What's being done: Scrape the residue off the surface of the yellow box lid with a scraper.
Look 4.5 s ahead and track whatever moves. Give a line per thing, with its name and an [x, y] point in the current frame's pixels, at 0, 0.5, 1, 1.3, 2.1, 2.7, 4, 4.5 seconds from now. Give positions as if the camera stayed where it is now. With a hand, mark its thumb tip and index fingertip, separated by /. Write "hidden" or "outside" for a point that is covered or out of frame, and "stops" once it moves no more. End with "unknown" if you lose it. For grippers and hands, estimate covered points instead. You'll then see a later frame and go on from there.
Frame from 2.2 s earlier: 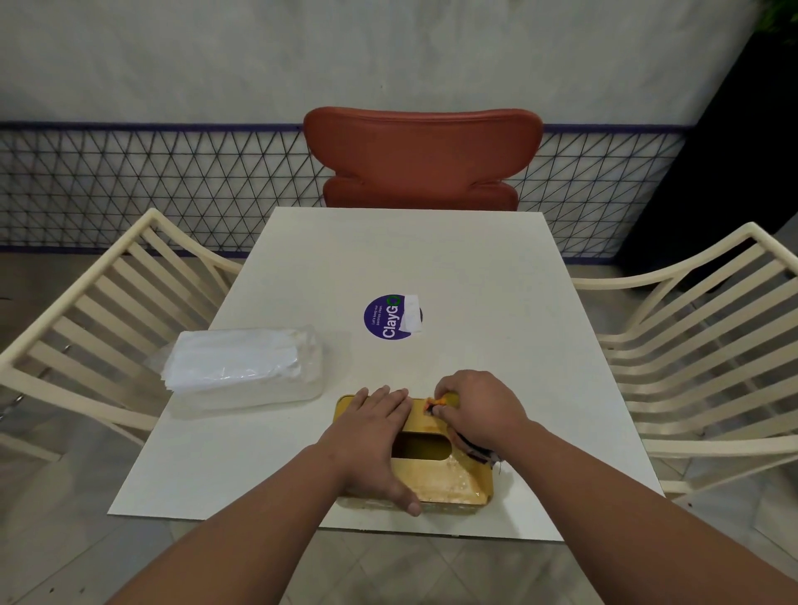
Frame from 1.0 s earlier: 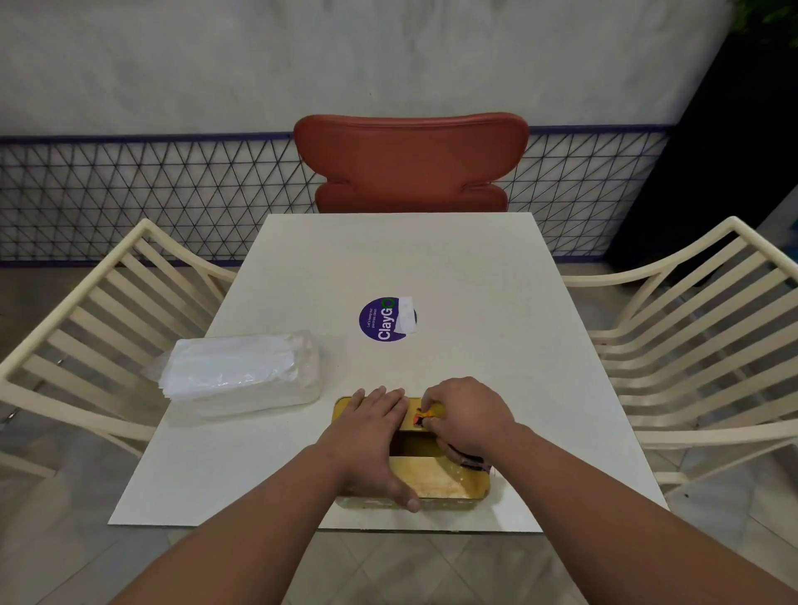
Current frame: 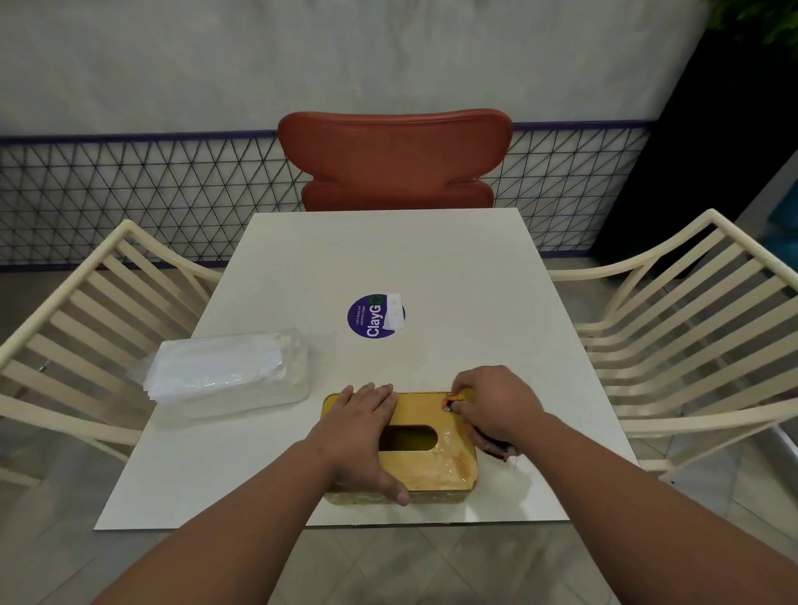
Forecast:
orange scraper with dark cloth: [474, 418] [475, 418] [471, 413] [475, 416] [487, 437] [462, 446] [476, 438] [469, 448]
right hand: [450, 399]/[450, 391] [453, 403]/[452, 397] [449, 393]/[449, 385] [452, 398]/[452, 390] [467, 412]/[469, 405] [443, 422]/[442, 412] [456, 419]/[453, 410] [445, 435]/[439, 424]

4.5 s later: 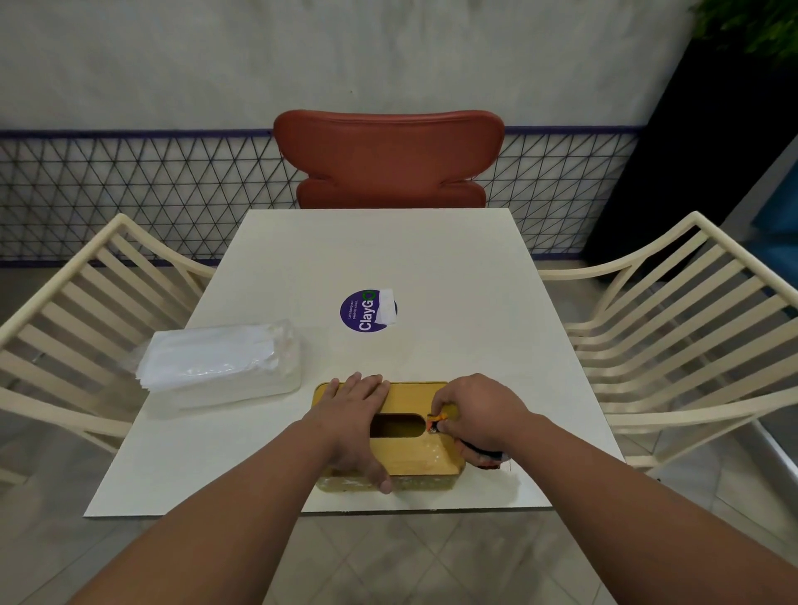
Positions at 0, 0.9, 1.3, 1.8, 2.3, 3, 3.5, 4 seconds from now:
orange scraper with dark cloth: [456, 434] [460, 434] [461, 451] [445, 473] [447, 480] [455, 464] [455, 459] [458, 414]
right hand: [433, 422]/[427, 412] [437, 418]/[432, 409] [434, 438]/[429, 429] [426, 452]/[421, 438] [424, 462]/[420, 446] [430, 446]/[427, 433] [431, 446]/[426, 432] [436, 398]/[435, 388]

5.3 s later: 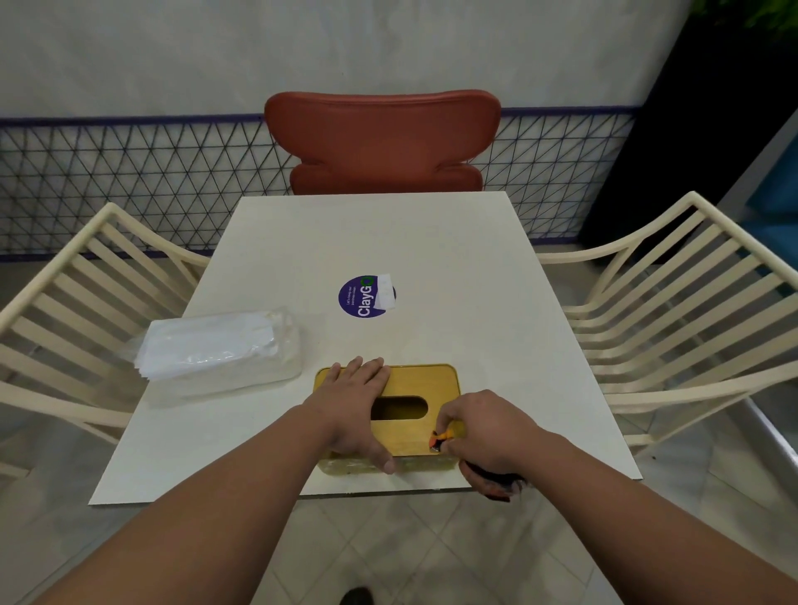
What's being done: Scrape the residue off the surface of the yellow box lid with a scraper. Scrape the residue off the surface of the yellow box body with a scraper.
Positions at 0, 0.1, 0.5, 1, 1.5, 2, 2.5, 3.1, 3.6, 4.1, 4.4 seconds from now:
yellow slotted box lid: [389, 410] [389, 410] [382, 428] [378, 407] [378, 411] [378, 410] [380, 370] [539, 404] [532, 414] [524, 406] [524, 406]
yellow box body: [390, 464] [390, 464] [360, 462] stops
orange scraper with dark cloth: [465, 452] [467, 451] [372, 379] [264, 433] [274, 440] [278, 441] [280, 433] [292, 435] [289, 439] [281, 417] [304, 387]
left hand: [396, 466]/[390, 361] [397, 464]/[389, 362] [362, 306]/[373, 333] [289, 391]/[277, 375] [305, 401]/[286, 388] [306, 401]/[290, 392] [305, 393]/[293, 395] [319, 391]/[298, 384] [317, 396]/[298, 389] [310, 372]/[297, 378] [317, 338]/[318, 338]
right hand: [436, 441]/[435, 430] [435, 443]/[433, 431] [368, 302]/[355, 325] [361, 460]/[355, 404] [367, 458]/[358, 415] [363, 456]/[355, 408] [359, 410]/[374, 385] [498, 380]/[524, 384] [493, 393]/[517, 403] [472, 340]/[492, 338] [341, 345]/[335, 353]

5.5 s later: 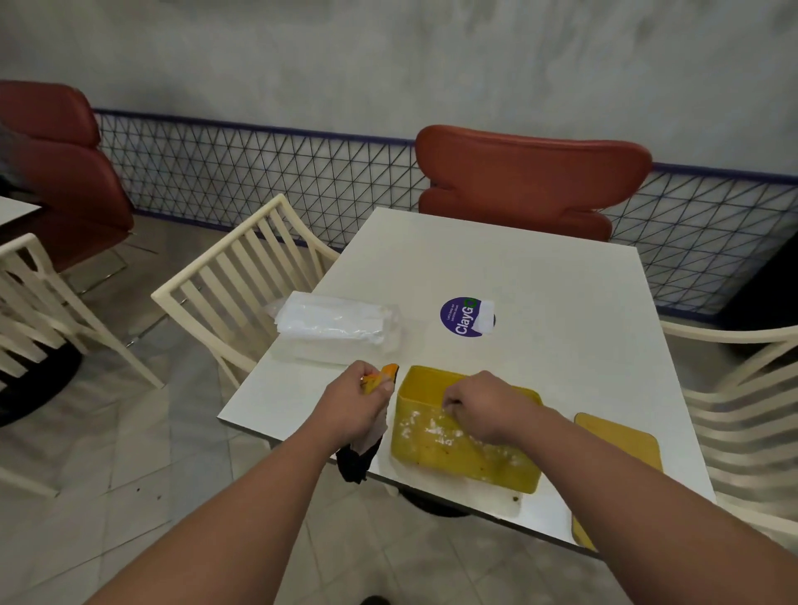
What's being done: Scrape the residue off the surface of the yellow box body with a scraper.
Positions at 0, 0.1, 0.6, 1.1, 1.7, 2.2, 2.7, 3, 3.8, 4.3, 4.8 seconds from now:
yellow box body: [465, 432] [467, 430] [471, 405] stops
orange scraper with dark cloth: [369, 418] [378, 406] [384, 376] [426, 360] [423, 368] [414, 365] [418, 382] [418, 392] [409, 401] [411, 411] [413, 391]
left hand: [389, 379]/[381, 380] [401, 371]/[389, 371] [404, 348]/[395, 339] [444, 352]/[434, 346] [438, 361]/[436, 354] [426, 355]/[424, 349] [428, 376]/[426, 369] [427, 389]/[425, 384] [413, 400]/[415, 395] [414, 412]/[415, 410] [418, 389]/[417, 389]
right hand: [450, 401]/[444, 410] [455, 388]/[449, 398] [462, 436]/[455, 352] [461, 431]/[452, 351] [461, 430]/[453, 351] [459, 432]/[453, 352] stops

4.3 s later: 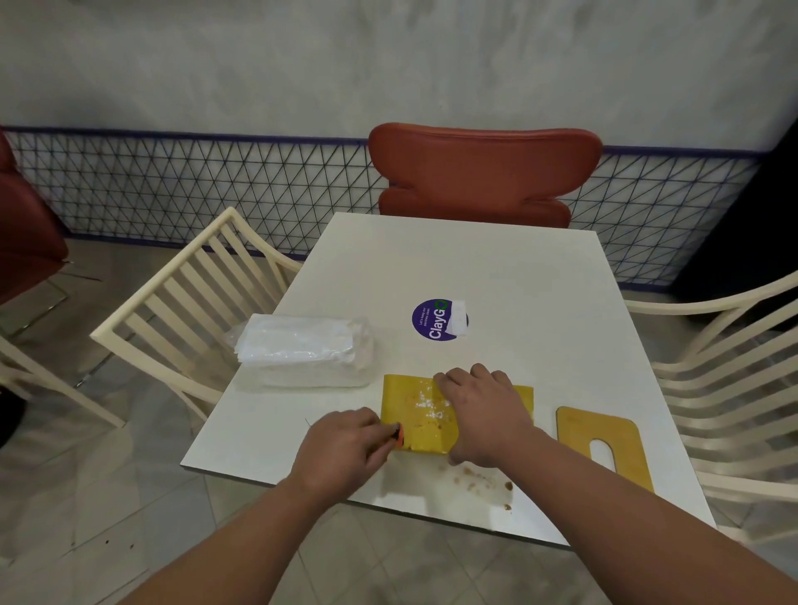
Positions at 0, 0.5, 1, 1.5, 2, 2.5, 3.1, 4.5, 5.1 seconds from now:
orange scraper with dark cloth: [391, 437] [391, 414] [392, 390] [397, 403] [401, 430] [413, 447] [410, 429] [412, 404] [394, 382]
left hand: [395, 437]/[396, 433] [396, 412]/[395, 410] [399, 386]/[398, 383] [403, 401]/[402, 399] [408, 428]/[406, 427] [421, 447]/[418, 447] [418, 424]/[413, 427] [422, 403]/[415, 409] [403, 382]/[399, 369]
right hand: [443, 454]/[434, 370] [443, 452]/[434, 370] [443, 451]/[434, 368] [445, 451]/[436, 366] [446, 449]/[437, 369] [445, 454]/[436, 370] [448, 452]/[444, 375] [458, 452]/[456, 373] [458, 454]/[455, 373]

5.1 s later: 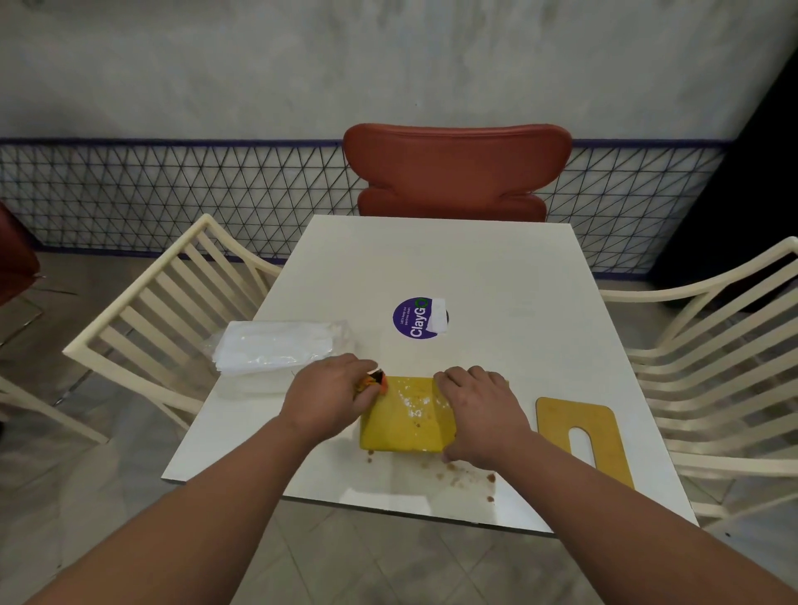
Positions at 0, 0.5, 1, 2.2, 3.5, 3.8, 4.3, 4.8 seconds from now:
orange scraper with dark cloth: [372, 382] [383, 381] [387, 393] [401, 404] [407, 431] [403, 437] [375, 407] [393, 390]
left hand: [381, 382]/[377, 369] [391, 380]/[389, 375] [396, 391]/[394, 385] [408, 405]/[404, 409] [413, 432]/[402, 435] [404, 454]/[399, 447] [381, 406]/[378, 404] [395, 387]/[391, 388]

